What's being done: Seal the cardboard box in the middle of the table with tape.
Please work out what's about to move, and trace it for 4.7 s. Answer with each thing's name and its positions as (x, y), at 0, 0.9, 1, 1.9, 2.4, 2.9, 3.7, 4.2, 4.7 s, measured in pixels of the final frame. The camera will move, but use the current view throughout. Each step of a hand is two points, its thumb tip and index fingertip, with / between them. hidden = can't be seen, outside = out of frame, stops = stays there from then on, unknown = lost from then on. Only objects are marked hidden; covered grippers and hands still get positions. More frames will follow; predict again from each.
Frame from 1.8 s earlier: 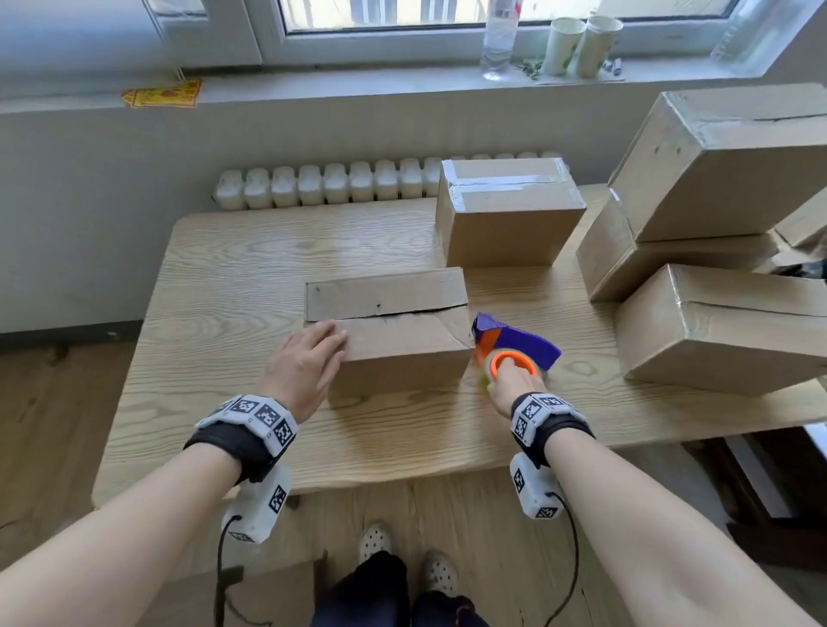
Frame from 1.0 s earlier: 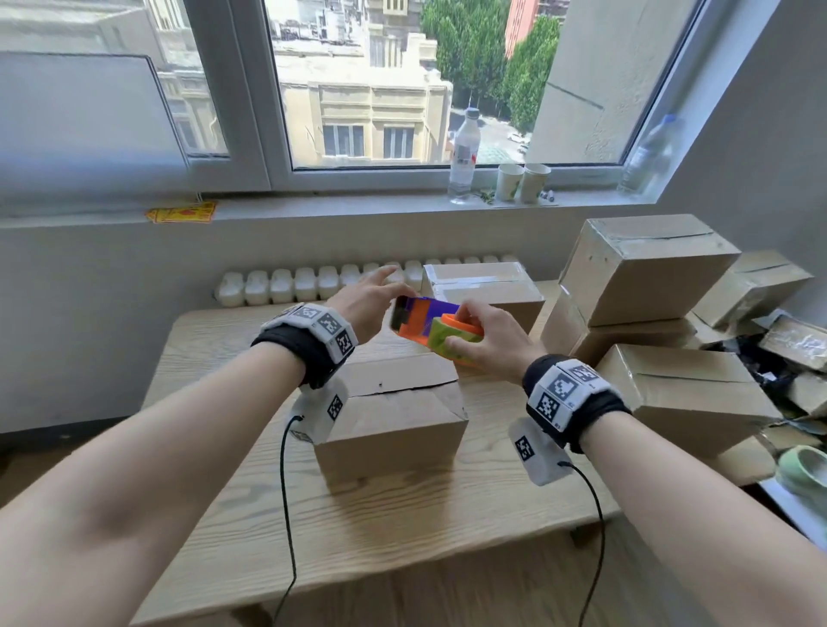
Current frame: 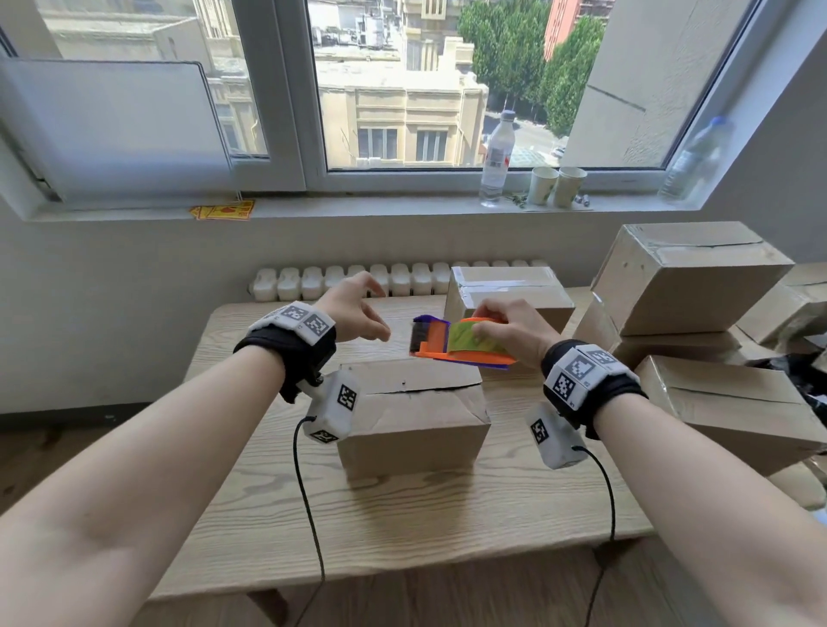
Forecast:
small brown cardboard box: (412, 414) (412, 414) (412, 414) (412, 414) (412, 414) (412, 414) (396, 413) (389, 410) (392, 400)
orange and blue tape dispenser: (463, 341) (552, 382) (546, 381) (517, 404) (511, 408) (506, 412) (502, 412) (505, 405) (556, 425)
left hand: (387, 337)/(384, 302) (335, 378)/(332, 369) (334, 379)/(330, 374) (328, 402)/(330, 400) (339, 397)/(338, 397) (355, 383)/(348, 356) (477, 422)/(463, 375) (486, 415)/(471, 371) (482, 418)/(476, 371)
right hand: (471, 328)/(470, 331) (521, 351)/(538, 362) (515, 354)/(533, 365) (485, 377)/(506, 384) (480, 379)/(505, 389) (475, 378)/(502, 391) (477, 376)/(495, 386) (486, 375)/(494, 387) (530, 391)/(555, 406)

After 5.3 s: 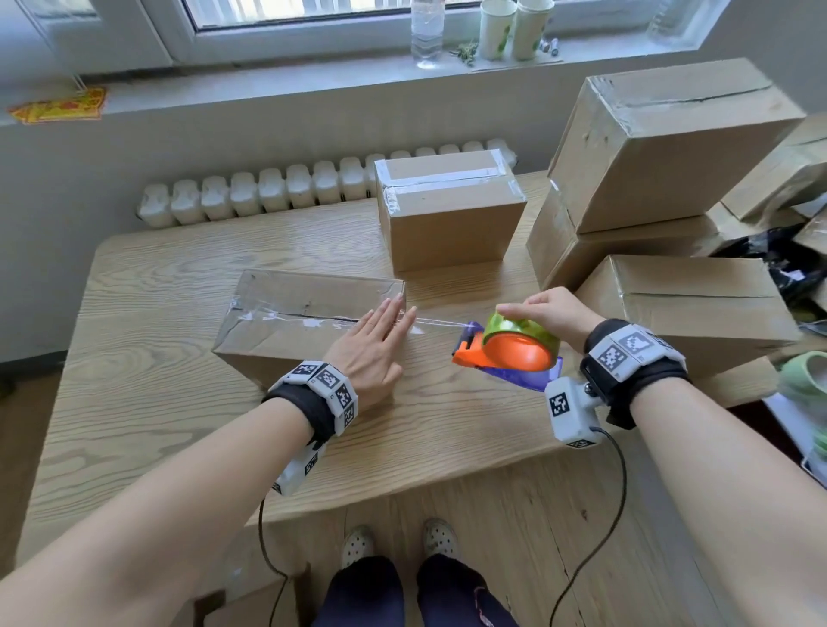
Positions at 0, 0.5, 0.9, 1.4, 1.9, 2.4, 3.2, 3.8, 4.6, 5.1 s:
small brown cardboard box: (314, 334) (311, 332) (313, 328) (315, 328) (315, 329) (313, 328) (313, 326) (313, 327) (323, 308) (294, 310)
orange and blue tape dispenser: (509, 349) (508, 346) (511, 352) (485, 335) (484, 337) (482, 342) (512, 364) (477, 343) (477, 323) (406, 315)
left hand: (397, 361)/(413, 303) (398, 362)/(415, 307) (398, 361)/(417, 307) (400, 354)/(418, 304) (401, 356)/(419, 306) (399, 358)/(417, 306) (399, 359)/(417, 306) (400, 357)/(417, 306) (344, 371)/(374, 359) (275, 350)/(313, 320)
right hand: (491, 309)/(520, 324) (494, 308)/(528, 320) (503, 313)/(546, 325) (486, 295)/(526, 316) (490, 296)/(527, 324) (487, 303)/(507, 327) (499, 317)/(532, 341) (480, 306)/(500, 326) (489, 281)/(490, 298) (396, 269)/(421, 295)

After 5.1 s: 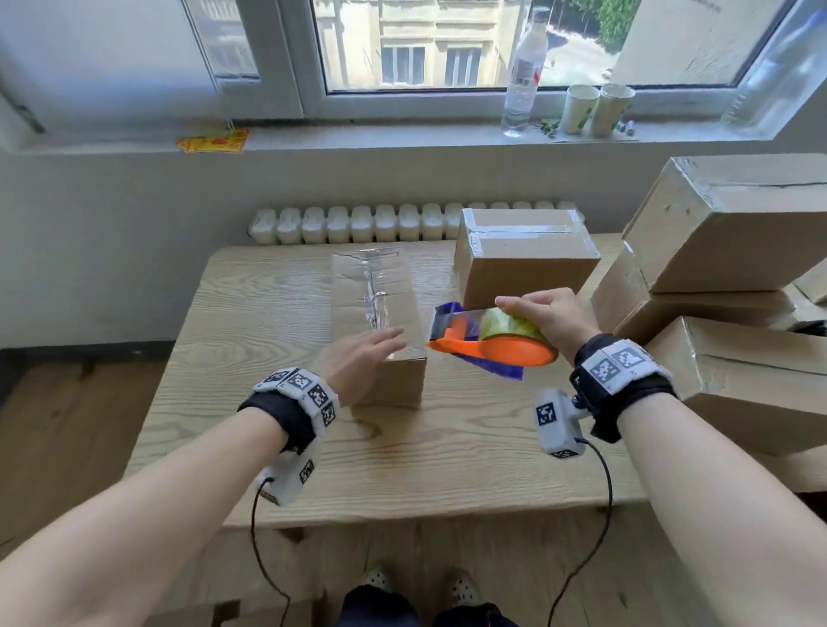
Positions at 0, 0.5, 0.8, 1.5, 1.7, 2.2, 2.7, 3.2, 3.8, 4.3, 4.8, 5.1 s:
orange and blue tape dispenser: (495, 340) (465, 317) (472, 317) (506, 355) (483, 364) (475, 365) (473, 368) (472, 369) (485, 367) (539, 391) (530, 369) (558, 379)
left hand: (371, 356)/(406, 335) (425, 300)/(421, 302) (394, 311)/(418, 299) (346, 352)/(332, 334) (330, 355)/(314, 339) (328, 355)/(317, 358) (333, 357)/(319, 359) (330, 337)/(312, 335) (436, 387)/(432, 336) stops
right hand: (493, 299)/(509, 325) (449, 286)/(498, 291) (450, 280)/(492, 293) (470, 326)/(507, 337) (450, 334)/(488, 338) (441, 338)/(475, 340) (441, 342)/(475, 346) (440, 341)/(474, 347) (466, 336)/(482, 347) (510, 359)/(543, 375) (524, 328)/(526, 336) (531, 338)/(575, 350)

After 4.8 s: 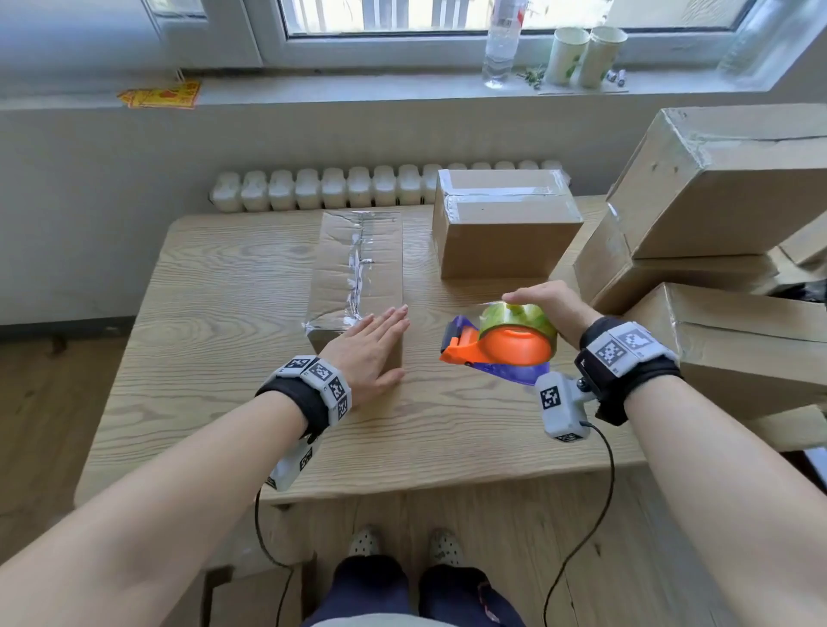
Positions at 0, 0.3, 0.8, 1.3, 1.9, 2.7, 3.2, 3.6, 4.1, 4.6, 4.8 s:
orange and blue tape dispenser: (504, 344) (532, 357) (493, 339) (479, 330) (482, 289) (465, 355) (453, 380) (411, 392) stops
left hand: (406, 366)/(411, 310) (404, 368)/(410, 311) (412, 364)/(416, 309) (409, 370)/(418, 309) (410, 371)/(418, 312) (339, 357)/(321, 314) (334, 349)/(320, 312) (323, 342)/(305, 307) (329, 329)/(314, 320) (309, 328)/(309, 330) (308, 331)/(317, 321)
right hand: (499, 300)/(501, 309) (505, 311)/(550, 323) (497, 304)/(500, 313) (490, 301)/(492, 306) (507, 258)/(504, 266) (448, 372)/(465, 373) (446, 418)/(457, 415) (431, 368)/(416, 328) (381, 336)/(394, 323) (417, 341)/(393, 323) (397, 341)/(393, 323)

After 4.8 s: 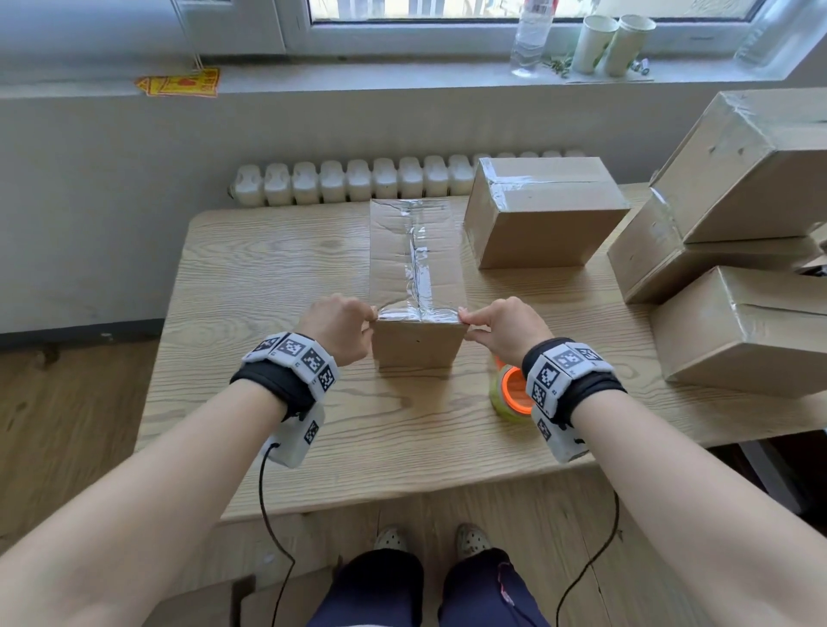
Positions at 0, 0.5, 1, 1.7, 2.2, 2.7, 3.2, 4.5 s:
small brown cardboard box: (417, 284) (417, 284) (417, 284) (402, 281) (408, 277) (388, 307) (383, 317) (431, 291)
orange and blue tape dispenser: (514, 383) (514, 383) (514, 383) (514, 383) (514, 383) (514, 383) (514, 383) (532, 370)
left hand: (374, 324)/(378, 313) (382, 313)/(378, 309) (382, 311)/(374, 309) (384, 297)/(390, 284) (397, 286)/(406, 260) (365, 291)/(373, 259) (347, 301)/(320, 278) (399, 334)/(428, 299)
right hand: (465, 332)/(456, 313) (458, 317)/(458, 319) (432, 338)/(430, 290) (382, 347)/(400, 297) (399, 354)/(415, 323) (463, 344)/(462, 312) (438, 333)/(452, 301) (495, 362)/(516, 375)

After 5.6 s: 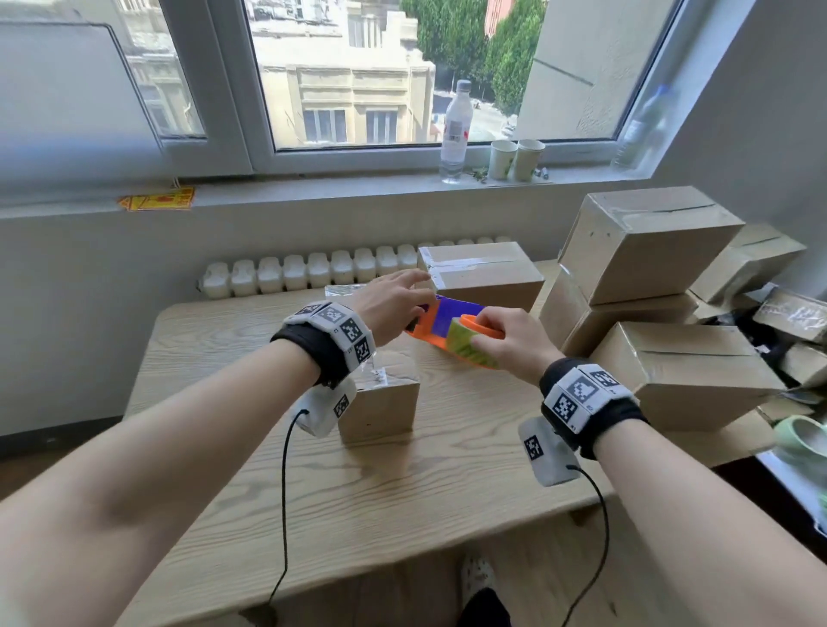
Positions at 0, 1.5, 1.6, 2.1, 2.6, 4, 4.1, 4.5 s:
orange and blue tape dispenser: (457, 330) (440, 332) (450, 338) (484, 346) (503, 380) (492, 391) (497, 390) (503, 393)
left hand: (422, 306)/(436, 299) (362, 322)/(362, 323) (365, 326)/(364, 327) (359, 330)/(356, 329) (329, 377)/(326, 374) (342, 380)/(313, 357) (343, 380)/(312, 359) (425, 396)/(421, 365)
right hand: (465, 337)/(475, 342) (445, 311)/(457, 319) (446, 314)/(465, 322) (463, 315)/(496, 322) (473, 350)/(510, 357) (458, 368)/(492, 372) (461, 366)/(496, 371) (475, 353)/(494, 371)

